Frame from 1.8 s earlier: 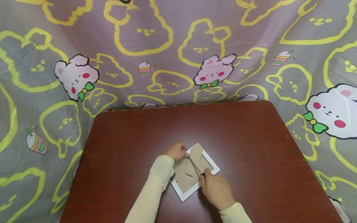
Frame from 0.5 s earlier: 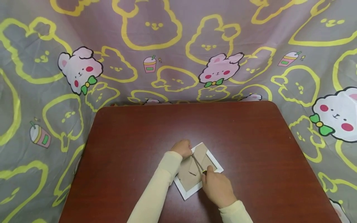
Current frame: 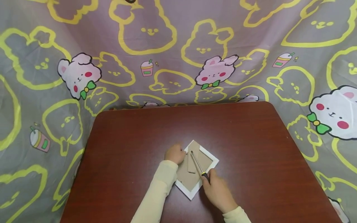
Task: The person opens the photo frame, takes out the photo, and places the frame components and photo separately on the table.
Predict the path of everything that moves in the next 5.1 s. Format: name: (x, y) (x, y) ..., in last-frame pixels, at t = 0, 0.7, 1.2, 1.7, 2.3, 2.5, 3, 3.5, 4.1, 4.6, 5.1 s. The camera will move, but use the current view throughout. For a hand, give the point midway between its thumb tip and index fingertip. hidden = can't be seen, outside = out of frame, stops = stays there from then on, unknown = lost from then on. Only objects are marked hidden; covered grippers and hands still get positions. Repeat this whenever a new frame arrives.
white photo frame: (192, 170) (195, 160) (195, 160) (196, 160) (194, 161) (191, 162) stops
black and yellow screwdriver: (203, 174) (194, 179) (193, 177) (194, 177) (216, 161) (216, 153) (213, 148) (213, 145) (213, 143) (213, 146) (209, 147)
left hand: (182, 150) (180, 150) (181, 153) (183, 148) (184, 147) (183, 149) (189, 145) (190, 144) stops
right hand: (205, 179) (197, 184) (195, 184) (193, 184) (217, 168) (217, 158) (214, 150) (214, 148) (215, 147) (215, 149) (214, 151)

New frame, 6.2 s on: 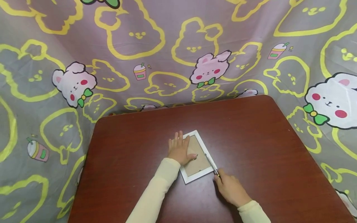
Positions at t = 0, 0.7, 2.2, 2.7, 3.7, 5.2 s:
white photo frame: (194, 157) (193, 156) (191, 157) (191, 157) (182, 165) (178, 155)
black and yellow screwdriver: (216, 173) (215, 173) (256, 149) (220, 118) stops
left hand: (192, 145) (196, 145) (185, 161) (181, 173) (167, 165) (171, 151)
right hand: (216, 179) (215, 178) (257, 155) (211, 168) (193, 152) (192, 147)

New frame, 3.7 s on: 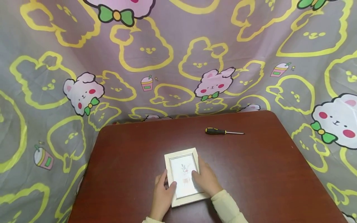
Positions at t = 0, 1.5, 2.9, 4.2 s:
white photo frame: (185, 177) (181, 166) stops
left hand: (169, 176) (174, 162) stops
right hand: (196, 164) (195, 158) (203, 159) (204, 160)

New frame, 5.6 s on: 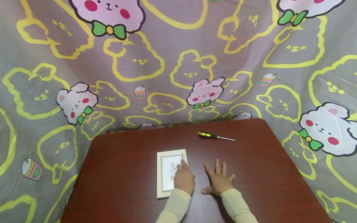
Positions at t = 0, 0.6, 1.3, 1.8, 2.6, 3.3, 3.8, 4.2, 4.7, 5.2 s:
white photo frame: (172, 173) (168, 171) (164, 165) (161, 158) (161, 152) (165, 160) (166, 162) (166, 163) (166, 165) (167, 167)
left hand: (187, 168) (183, 166) (176, 159) (171, 157) (164, 155) (162, 155) (158, 154) (153, 157) (151, 163) (151, 168)

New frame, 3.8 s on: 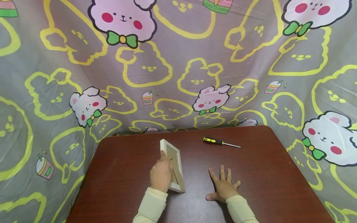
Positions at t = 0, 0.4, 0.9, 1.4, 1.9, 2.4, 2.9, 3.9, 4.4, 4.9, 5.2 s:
black and yellow screwdriver: (221, 142) (221, 142) (221, 142) (221, 142) (221, 142) (221, 142) (221, 142) (220, 143) (220, 144) (213, 132) (211, 140)
left hand: (164, 158) (159, 160) (156, 166) (157, 171) (159, 170) (158, 166) (161, 174) stops

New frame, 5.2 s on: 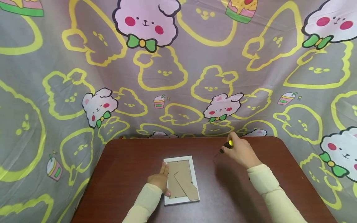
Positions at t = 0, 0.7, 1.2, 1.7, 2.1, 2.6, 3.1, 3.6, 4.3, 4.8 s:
black and yellow screwdriver: (224, 149) (196, 166) (192, 166) (192, 165) (192, 165) (191, 165) (190, 164) (191, 167) (178, 164) (179, 163)
right hand: (225, 146) (203, 163) (198, 164) (198, 164) (198, 163) (196, 164) (195, 162) (197, 167) (177, 162) (179, 160)

